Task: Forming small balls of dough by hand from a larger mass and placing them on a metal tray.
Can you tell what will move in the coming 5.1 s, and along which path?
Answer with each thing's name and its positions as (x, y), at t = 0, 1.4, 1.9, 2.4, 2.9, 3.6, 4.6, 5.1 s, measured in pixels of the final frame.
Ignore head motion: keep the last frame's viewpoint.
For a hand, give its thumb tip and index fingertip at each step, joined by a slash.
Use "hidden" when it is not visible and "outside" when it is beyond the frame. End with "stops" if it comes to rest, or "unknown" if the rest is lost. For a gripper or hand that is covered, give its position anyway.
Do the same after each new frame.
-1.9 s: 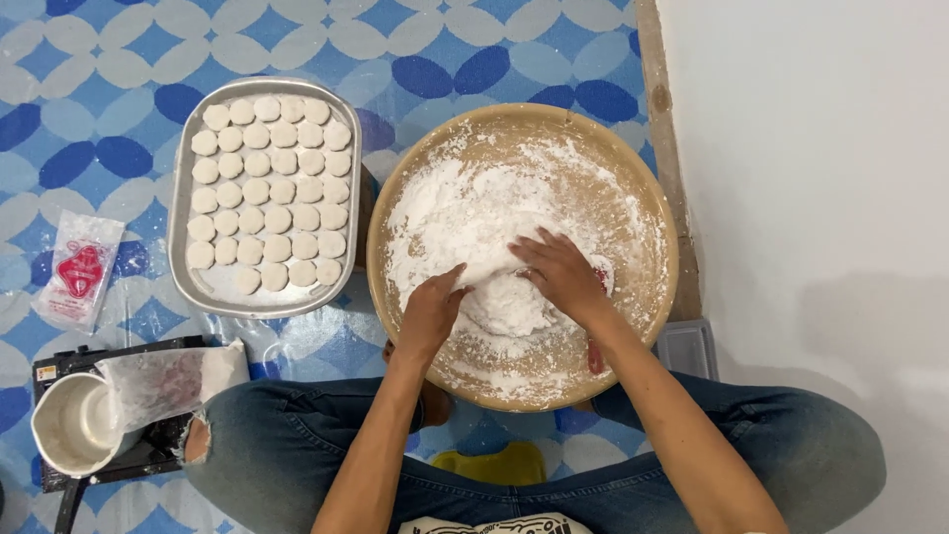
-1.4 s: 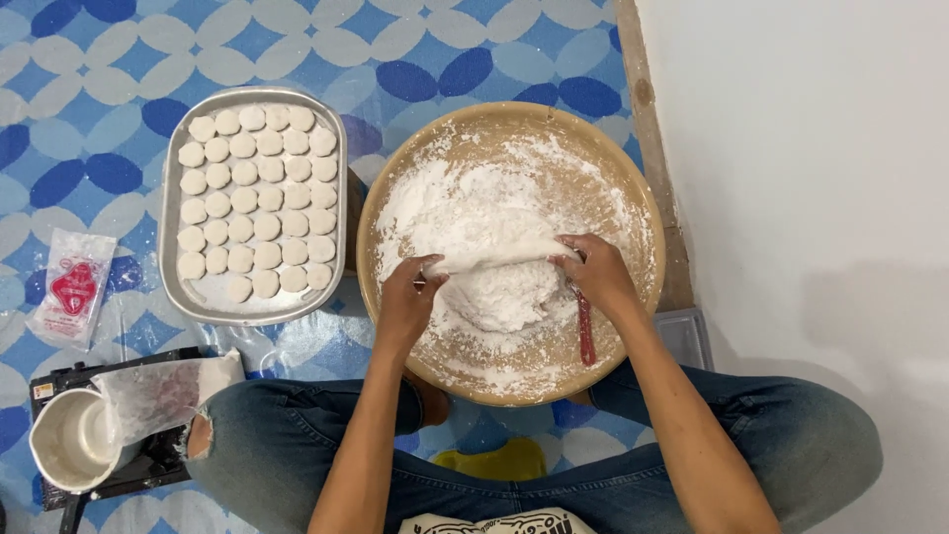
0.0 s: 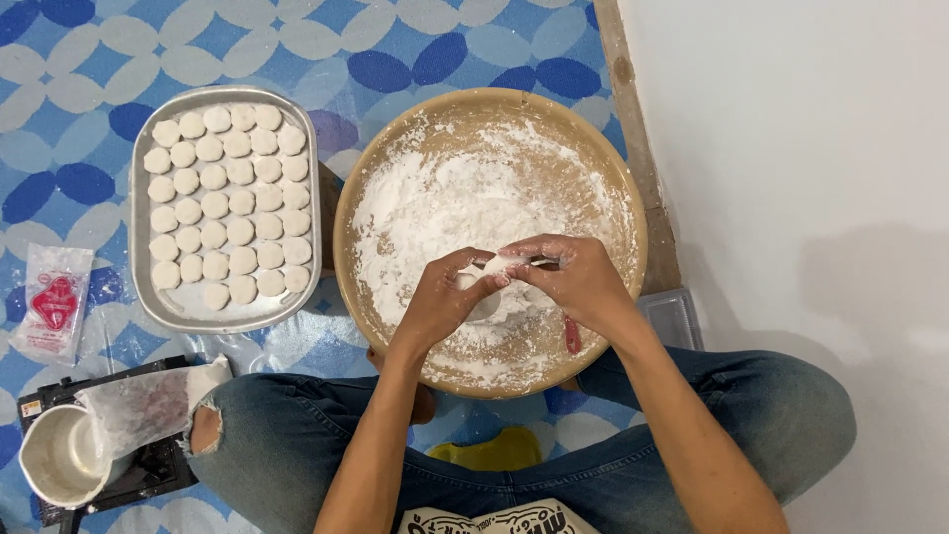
long rope of white dough: (477, 292) (481, 290) (529, 189) (501, 186) stops
small round piece of white dough: (506, 264) (635, 167) (645, 156) (671, 150) (578, 175) hidden hidden hidden
left hand: (502, 282)/(499, 266) (474, 249)/(494, 260) (543, 145)/(540, 146) (516, 137)/(508, 130) (454, 104)/(509, 111) (375, 235)/(419, 218) (473, 207)/(455, 203) (474, 190)/(465, 177)
right hand: (513, 276)/(512, 260) (620, 200)/(618, 167) (675, 161)/(639, 145) (682, 168)/(653, 130) (578, 198)/(570, 158) (432, 270)/(383, 229) (534, 242)/(538, 230) (536, 233)/(534, 219)

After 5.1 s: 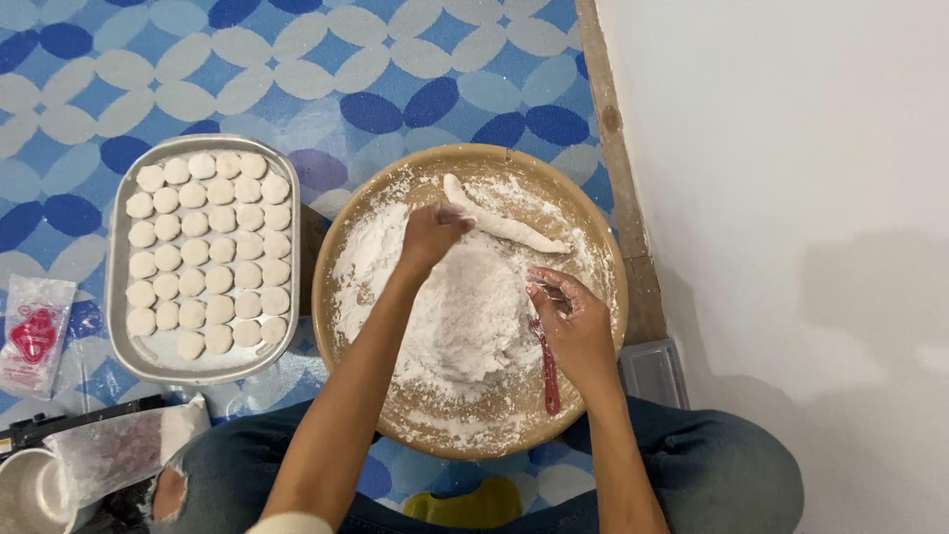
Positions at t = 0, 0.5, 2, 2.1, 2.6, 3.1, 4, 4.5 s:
long rope of white dough: (498, 224) (498, 224) (498, 224) (498, 224) (490, 224) (482, 221) (468, 251) (447, 298)
left hand: (470, 229)/(461, 215) (427, 301)/(509, 305) (444, 275)/(470, 286) (490, 261)/(505, 268) (548, 262)/(549, 241) (540, 250)/(540, 234) (440, 317)/(492, 288) (371, 328)/(474, 288)
right hand: (530, 291)/(529, 273) (475, 313)/(476, 235) (568, 263)/(577, 239) (570, 261)/(576, 240) (558, 263)/(566, 245) (593, 261)/(610, 250) (425, 368)/(423, 264) (419, 485)/(409, 345)

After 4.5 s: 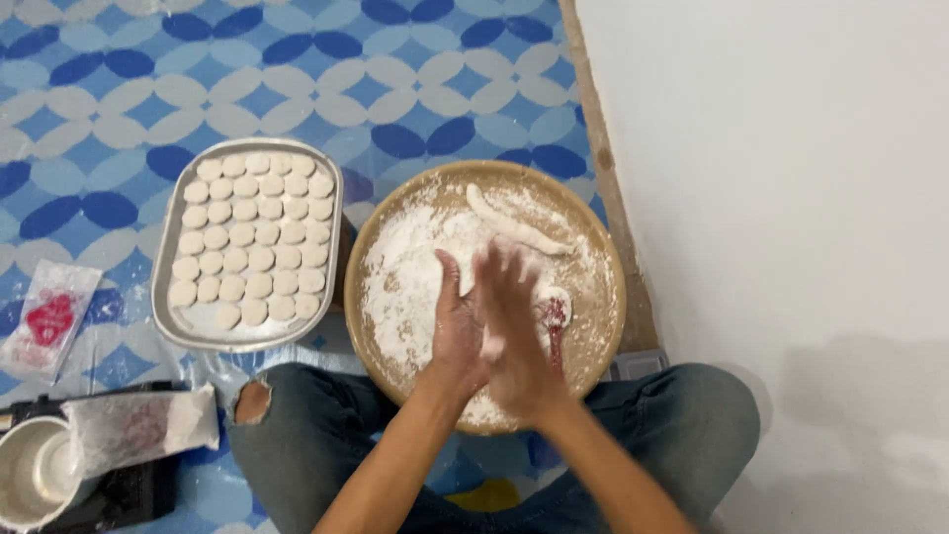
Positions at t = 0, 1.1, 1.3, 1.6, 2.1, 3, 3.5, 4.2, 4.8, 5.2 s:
small round piece of white dough: hidden hidden hidden hidden hidden hidden (481, 278) (509, 275) (507, 283) (497, 263)
left hand: (437, 252)/(506, 248) (426, 240)/(485, 183) (439, 245)/(507, 223) (437, 247)/(514, 229) (405, 244)/(481, 226) (426, 250)/(492, 234) (473, 245)/(485, 230) (515, 294)/(482, 225) (510, 309)/(490, 249) (499, 270)/(486, 250)
right hand: (491, 342)/(481, 249) (530, 246)/(536, 142) (481, 258)/(508, 162) (487, 264)/(494, 169) (481, 289)/(487, 196) (494, 243)/(510, 170) (498, 261)/(493, 200) (516, 290)/(505, 259) (508, 270)/(516, 229) (517, 268)/(515, 252)

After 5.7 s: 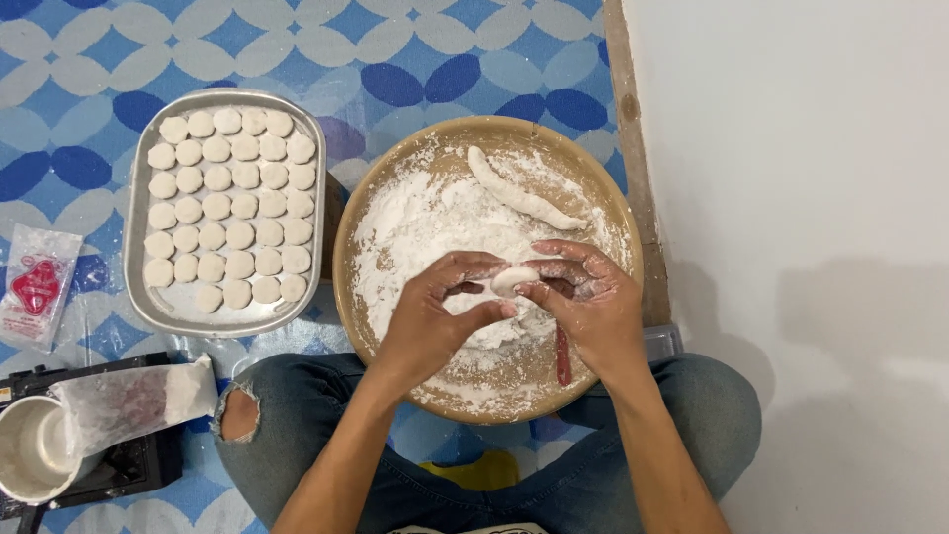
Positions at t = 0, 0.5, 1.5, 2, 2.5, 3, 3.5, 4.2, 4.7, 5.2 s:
left hand: (506, 303)/(504, 275) (499, 281)/(494, 264) (500, 296)/(497, 280) (504, 280)/(495, 262) (496, 279)/(483, 250) (511, 300)/(503, 271) (501, 281)/(491, 255) (505, 276)/(508, 255) (503, 281)/(492, 248) (496, 270)/(479, 240)
right hand: (518, 290)/(539, 253) (523, 298)/(529, 275) (518, 289)/(529, 263) (517, 296)/(520, 267) (513, 290)/(523, 263) (531, 281)/(540, 266) (512, 290)/(525, 257) (517, 282)/(529, 253) (505, 301)/(518, 241) (509, 285)/(524, 243)

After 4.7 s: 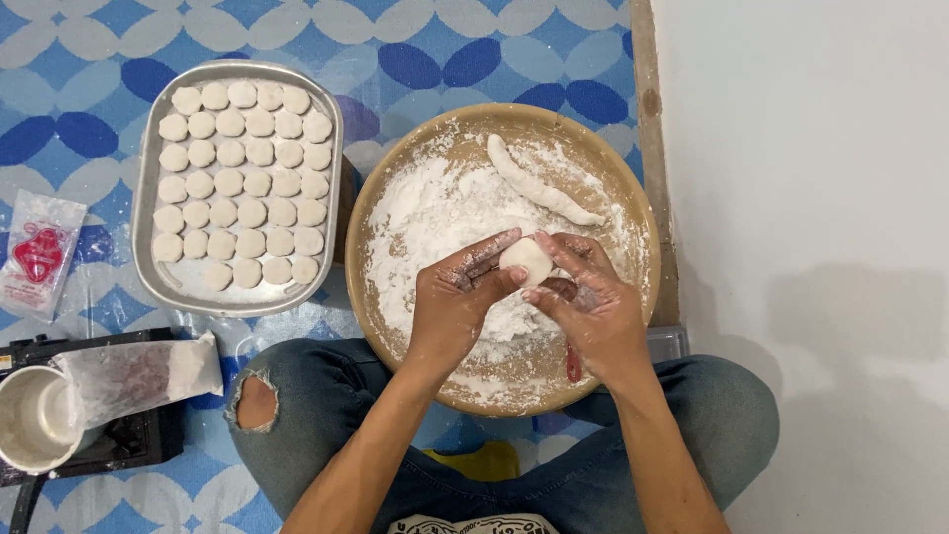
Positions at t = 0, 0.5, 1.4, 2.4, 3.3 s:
small round piece of white dough: (525, 261) (524, 267) (506, 265) (502, 255) (412, 268)
left hand: (523, 275)/(512, 240) (515, 263)/(498, 231) (497, 251)/(499, 238) (507, 263)/(498, 237) (405, 267)/(417, 241)
right hand: (525, 295)/(540, 234) (528, 279)/(544, 237) (499, 300)/(520, 227) (498, 306)/(520, 231) (408, 292)/(419, 226)

